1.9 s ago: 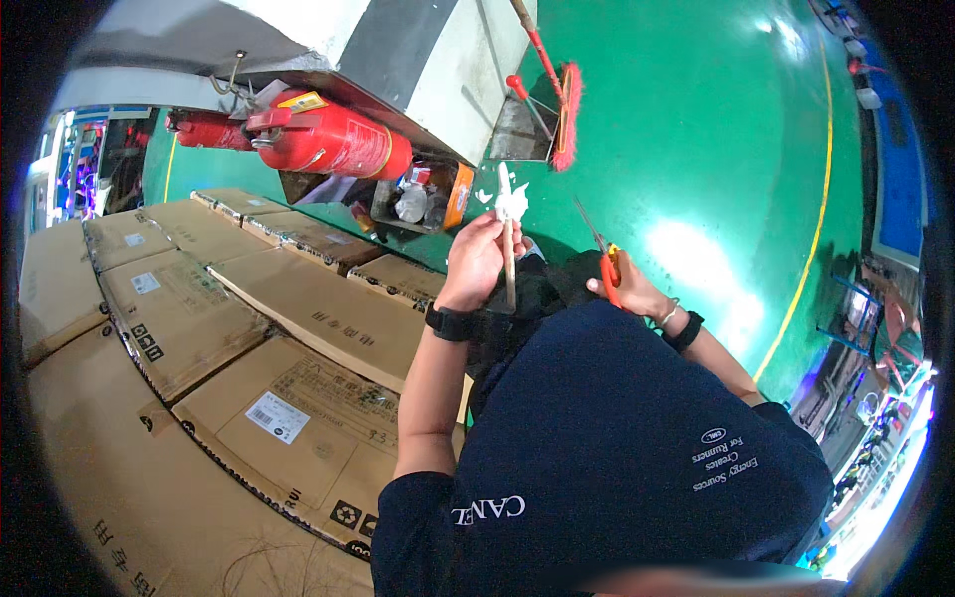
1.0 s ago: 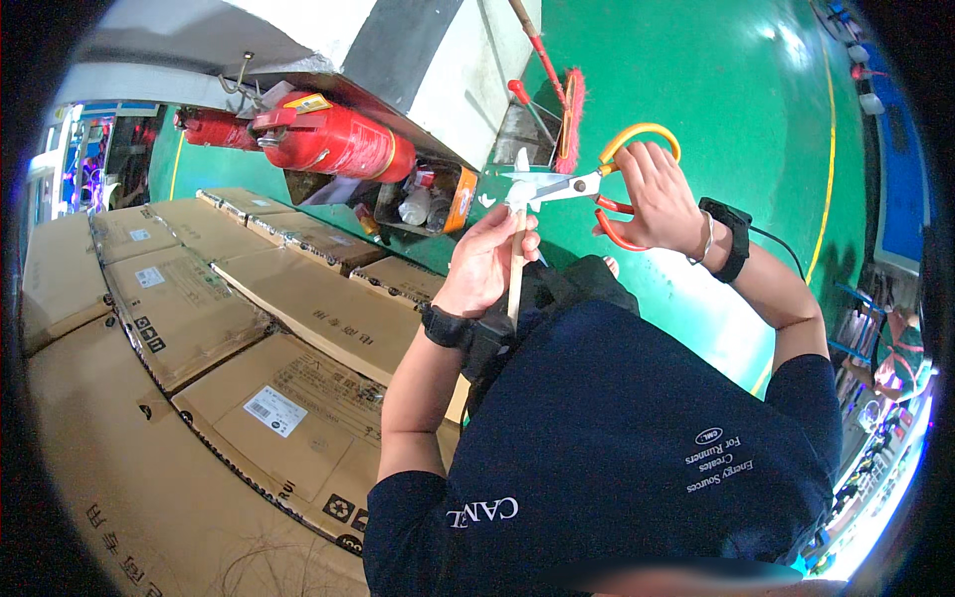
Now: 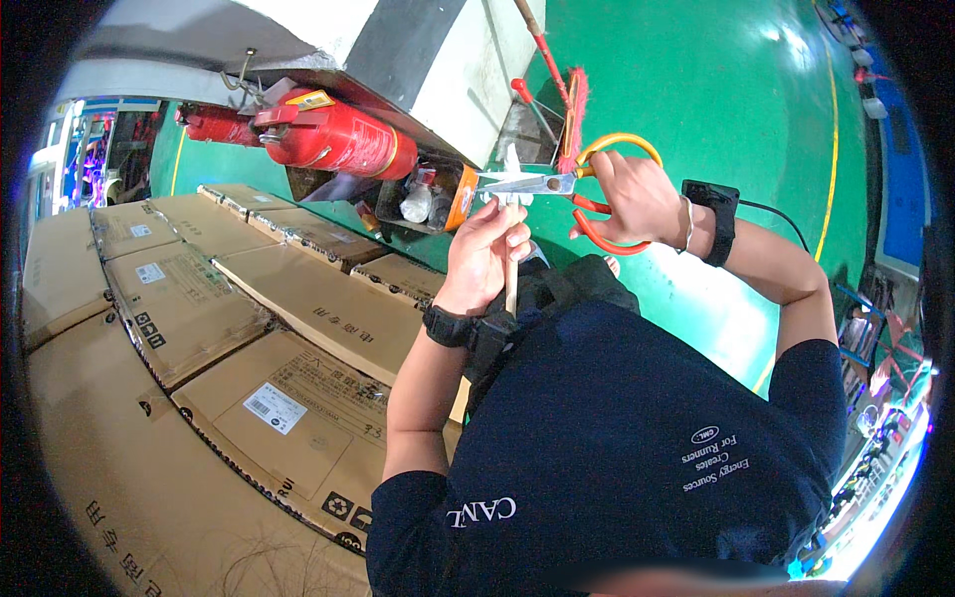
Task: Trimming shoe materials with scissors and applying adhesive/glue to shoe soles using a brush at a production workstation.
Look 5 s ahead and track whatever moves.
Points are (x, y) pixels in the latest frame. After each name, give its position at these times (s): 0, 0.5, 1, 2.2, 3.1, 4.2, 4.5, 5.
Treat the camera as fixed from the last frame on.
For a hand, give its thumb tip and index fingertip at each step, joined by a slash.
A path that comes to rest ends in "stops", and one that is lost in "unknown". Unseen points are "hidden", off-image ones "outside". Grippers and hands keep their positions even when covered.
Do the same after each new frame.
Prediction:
scissors with orange and yellow handles: (570, 185) (561, 191) (577, 202) (583, 173) (565, 194) (622, 272) (617, 261) (592, 243)
wooden brush wrapped in ragged white cloth: (512, 233) (486, 234) (488, 222) (539, 257) (543, 269) (538, 242) (540, 241) (555, 239)
left hand: (505, 210)/(517, 197) (479, 206)/(486, 196) (479, 201)/(480, 182) (526, 229)/(536, 222) (534, 252)/(532, 247) (520, 226)/(535, 227) (526, 227)/(542, 232) (551, 229)/(561, 238)
right hand: (581, 229)/(600, 167) (572, 225)/(588, 176) (578, 242)/(597, 196) (565, 209)/(565, 211) (560, 224)/(562, 225) (632, 277)/(639, 303) (625, 266)/(629, 298) (596, 251)/(598, 281)

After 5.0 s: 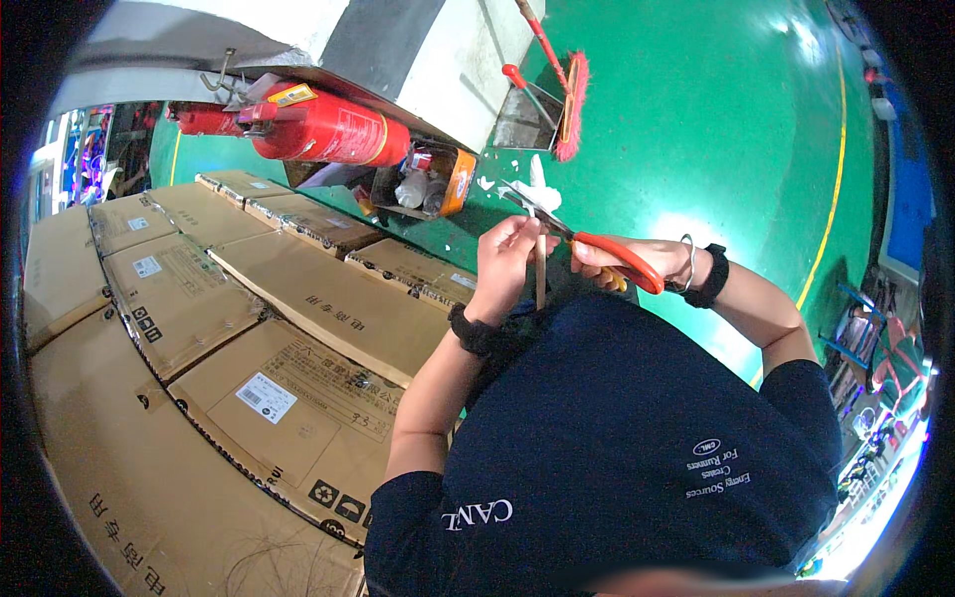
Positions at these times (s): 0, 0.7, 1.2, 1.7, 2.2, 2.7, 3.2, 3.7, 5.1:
scissors with orange and yellow handles: (576, 239) (573, 238) (577, 241) (556, 213) (575, 161) (590, 163) (539, 168) (546, 175) (556, 201)
wooden brush wrapped in ragged white cloth: (539, 233) (525, 234) (507, 225) (532, 235) (527, 237) (526, 235) (523, 245) (530, 253) (503, 246)
left hand: (534, 223)/(545, 231) (522, 227)/(532, 232) (510, 215)/(521, 216) (530, 230)/(536, 238) (503, 227)/(516, 233) (397, 194)/(399, 193) (526, 215)/(526, 196) (524, 229)/(528, 234) (495, 223)/(515, 222)
right hand: (578, 248)/(583, 277) (572, 244)/(609, 265) (578, 251)/(605, 270) (568, 237)/(568, 253) (555, 193)/(562, 202) (563, 187)/(569, 192) (530, 203)/(538, 201) (533, 209)/(544, 206) (537, 227)/(539, 226)

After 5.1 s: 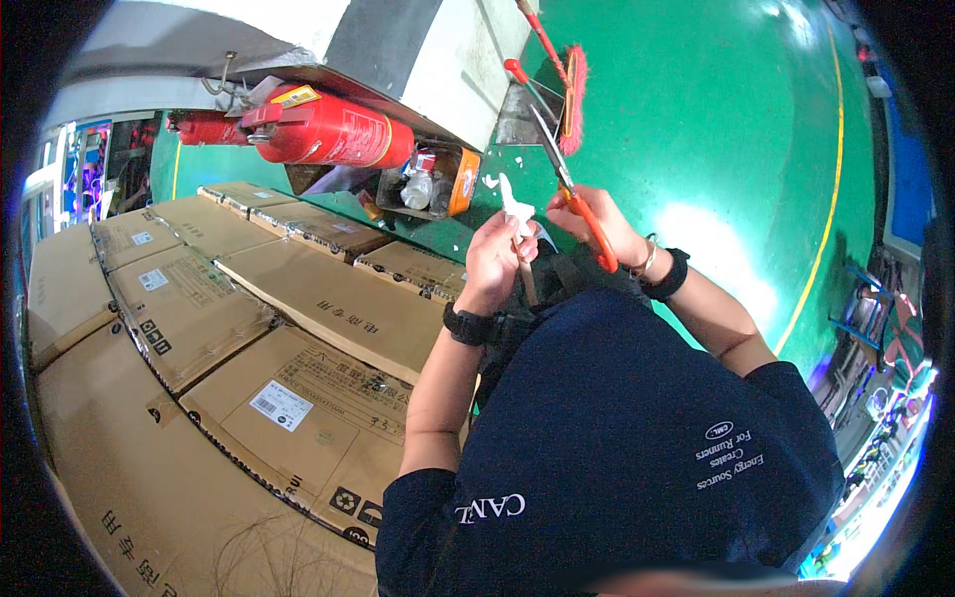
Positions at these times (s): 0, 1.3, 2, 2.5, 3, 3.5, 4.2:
scissors with orange and yellow handles: (570, 191) (606, 265) (602, 254) (592, 239) (591, 236) (607, 245) (627, 234)
wooden brush wrapped in ragged white cloth: (519, 239) (527, 237) (535, 233) (539, 233) (539, 236) (537, 233) (503, 208)
left hand: (510, 215)/(529, 214) (510, 220)/(518, 221) (529, 220)/(534, 221) (539, 223)/(541, 223) (537, 223)/(543, 222) (537, 226)/(538, 222) (501, 205)/(503, 196)
right hand: (552, 218)/(554, 217) (605, 291)/(610, 315) (593, 274)/(609, 301) (578, 261)/(613, 275) (584, 248)/(632, 265) (598, 274)/(638, 276) (633, 251)/(664, 268)

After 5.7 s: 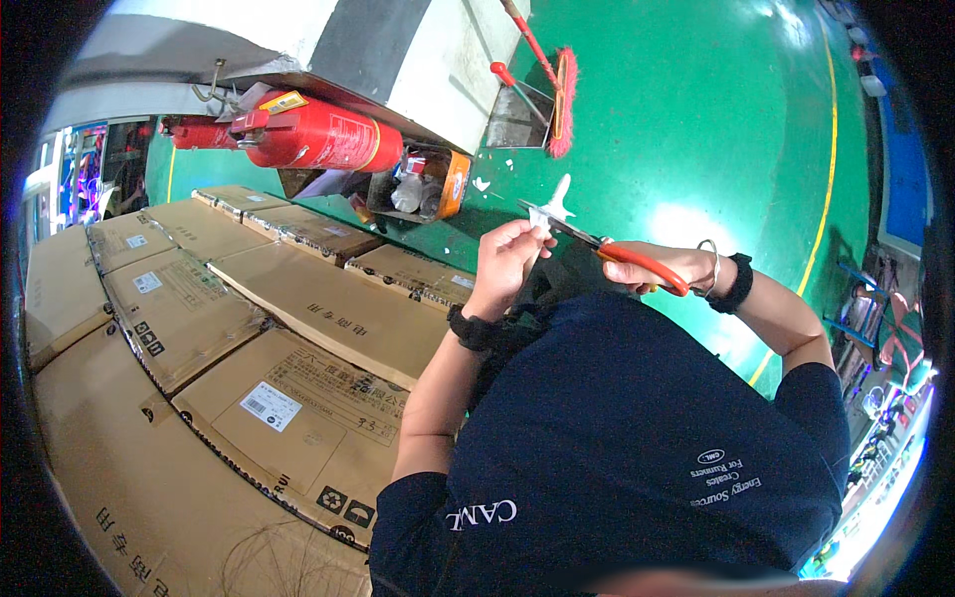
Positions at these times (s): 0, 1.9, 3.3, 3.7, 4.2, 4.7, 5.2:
scissors with orange and yellow handles: (600, 246) (571, 223) (624, 169) (738, 236) (838, 374) (859, 406) (855, 433)
wooden brush wrapped in ragged white cloth: (540, 234) (535, 226) (554, 220) (678, 237) (816, 347) (857, 381) (868, 399)
left hand: (540, 230)/(550, 233) (536, 215)/(544, 227) (404, 186)/(415, 193) (686, 228)/(683, 231) (816, 350)/(811, 350) (855, 387)/(852, 387) (869, 400)/(866, 401)
right hand: (608, 269)/(634, 279) (571, 234)/(586, 263) (584, 189)/(585, 195) (708, 238)/(699, 240) (829, 356)/(823, 359) (857, 392)/(854, 392) (852, 430)/(850, 430)

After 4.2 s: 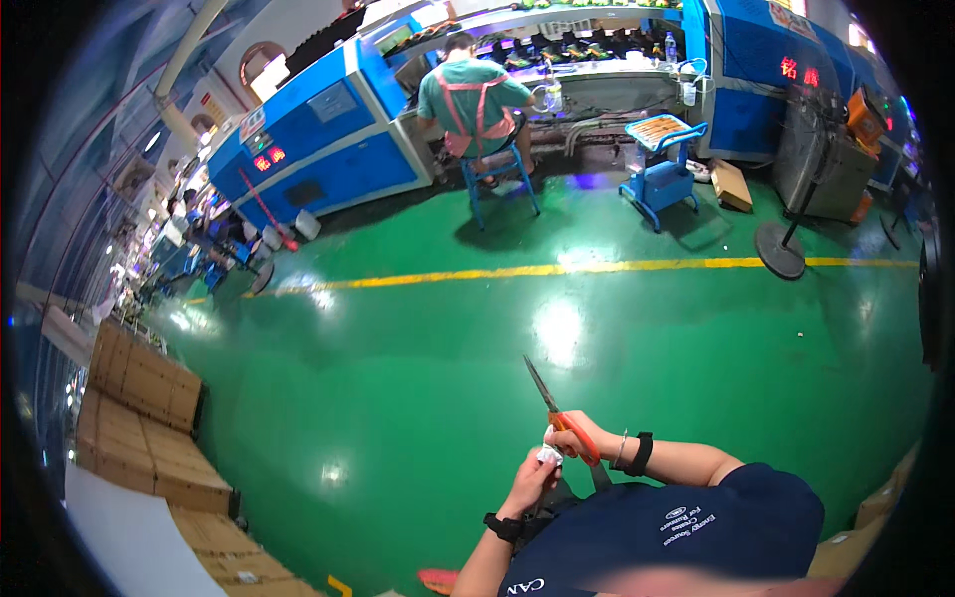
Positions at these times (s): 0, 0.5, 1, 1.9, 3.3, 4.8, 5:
scissors with orange and yellow handles: (557, 413) (571, 209) (590, 122) (667, 73) stops
wooden brush wrapped in ragged white cloth: (548, 470) (551, 240) (551, 143) (570, 58) (625, 46) stops
wooden brush with slim white tip: hidden hidden hidden (658, 68) (637, 42) (648, 51) (648, 48)
left hand: (552, 457)/(557, 454) (560, 239)/(563, 237) (552, 142)/(556, 145) (570, 57)/(571, 60) (624, 45)/(626, 47) stops
right hand: (547, 439)/(556, 441) (561, 226)/(564, 231) (591, 131)/(593, 132) (667, 77)/(675, 75) (638, 47)/(635, 47) (649, 56)/(650, 57) (649, 54)/(650, 55)

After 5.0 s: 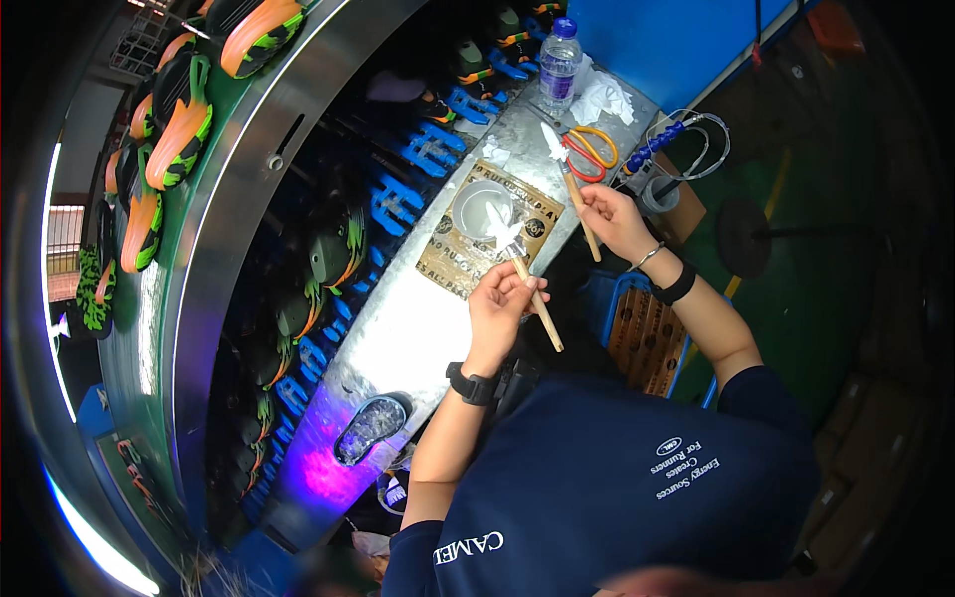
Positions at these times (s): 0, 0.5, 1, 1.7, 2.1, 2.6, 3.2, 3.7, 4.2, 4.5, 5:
wooden brush wrapped in ragged white cloth: (524, 275) (516, 279) (503, 282) (385, 427) (386, 468) (349, 495) (275, 451) (271, 385) (291, 368) (280, 398) (289, 409)
wooden brush with slim white tip: (573, 191) (557, 166) (540, 167) hidden hidden hidden hidden hidden hidden hidden hidden
black shoe sole with orange and green trim: hidden hidden hidden hidden hidden hidden hidden (158, 524) (157, 508) (163, 515) (131, 485)
left hand: (527, 281)/(527, 264) (517, 281)/(523, 262) (513, 295)/(509, 274) (369, 444)/(355, 432) (361, 478)/(364, 474) (324, 497)/(334, 490) (272, 516)/(278, 505) (186, 521)/(183, 524) (177, 525)/(184, 528) (177, 528)/(178, 525) (156, 511)/(152, 502)
right hand: (579, 208)/(575, 202) (560, 174)/(564, 167) (483, 253)/(476, 257) (381, 432)/(387, 428) (382, 469)/(390, 463) (361, 495)/(341, 493) (248, 449)/(272, 440) (265, 383)/(255, 377) (291, 369)/(283, 363) (286, 399)/(276, 396) (289, 406)/(279, 405)

